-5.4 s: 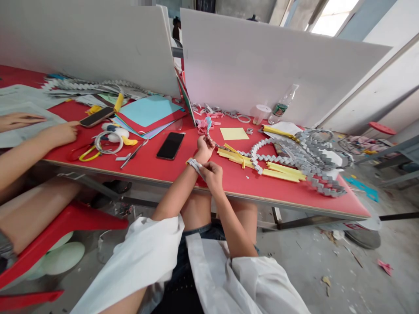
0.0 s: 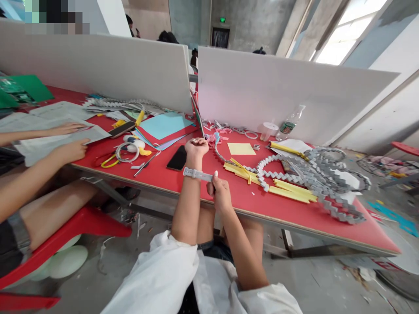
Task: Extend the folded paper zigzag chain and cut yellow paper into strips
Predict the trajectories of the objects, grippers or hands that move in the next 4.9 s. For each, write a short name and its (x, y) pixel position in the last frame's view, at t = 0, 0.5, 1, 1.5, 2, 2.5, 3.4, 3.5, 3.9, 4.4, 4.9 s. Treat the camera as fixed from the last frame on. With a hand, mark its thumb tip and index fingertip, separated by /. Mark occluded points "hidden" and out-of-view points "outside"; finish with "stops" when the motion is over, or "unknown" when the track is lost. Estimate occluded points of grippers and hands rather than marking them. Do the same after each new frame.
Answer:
yellow paper strip: (242, 167) (242, 167) (242, 167) (242, 167) (246, 174) (224, 179) (236, 195) (236, 193) (234, 190) (236, 189) (239, 188)
right hand: (217, 171)/(213, 194) (237, 175)/(225, 188) (214, 159)/(222, 145) (231, 177)/(236, 166) (259, 186)/(259, 179) (263, 186)/(259, 184) (249, 185)/(238, 183) (249, 184)/(239, 183) (245, 188)/(238, 186) (237, 189)/(232, 192) (240, 186)/(233, 186)

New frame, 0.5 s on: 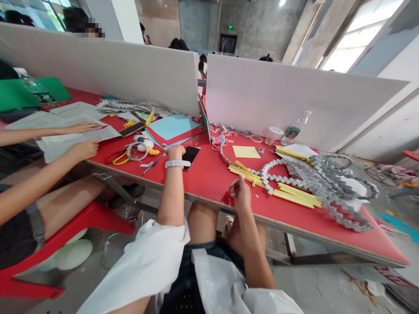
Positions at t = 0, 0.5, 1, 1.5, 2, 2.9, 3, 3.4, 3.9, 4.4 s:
yellow paper strip: (245, 169) (245, 169) (245, 169) (250, 175) (228, 179) (240, 194) (240, 193) (239, 190) (240, 189) (243, 189)
right hand: (242, 176)/(229, 188) (220, 159)/(228, 147) (235, 178)/(241, 168) (262, 188)/(262, 181) (266, 188)/(262, 187) (253, 186)/(242, 184) (253, 185)/(243, 184) (249, 188)/(242, 187) (241, 190)/(236, 192) (244, 187)/(237, 187)

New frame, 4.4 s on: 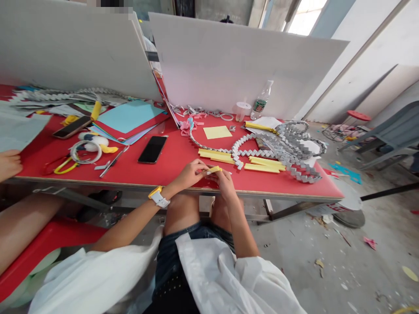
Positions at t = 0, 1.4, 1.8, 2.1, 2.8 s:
yellow paper strip: (213, 169) (211, 138) (211, 137) (213, 130) (193, 108)
left hand: (210, 171)/(211, 170) (212, 138)/(209, 139) (212, 138)/(212, 136) (211, 132)/(209, 131) (193, 109)/(195, 109)
right hand: (215, 167)/(209, 168) (216, 137)/(216, 138) (217, 139)/(219, 137) (217, 138)/(220, 133) (181, 170)/(183, 162)

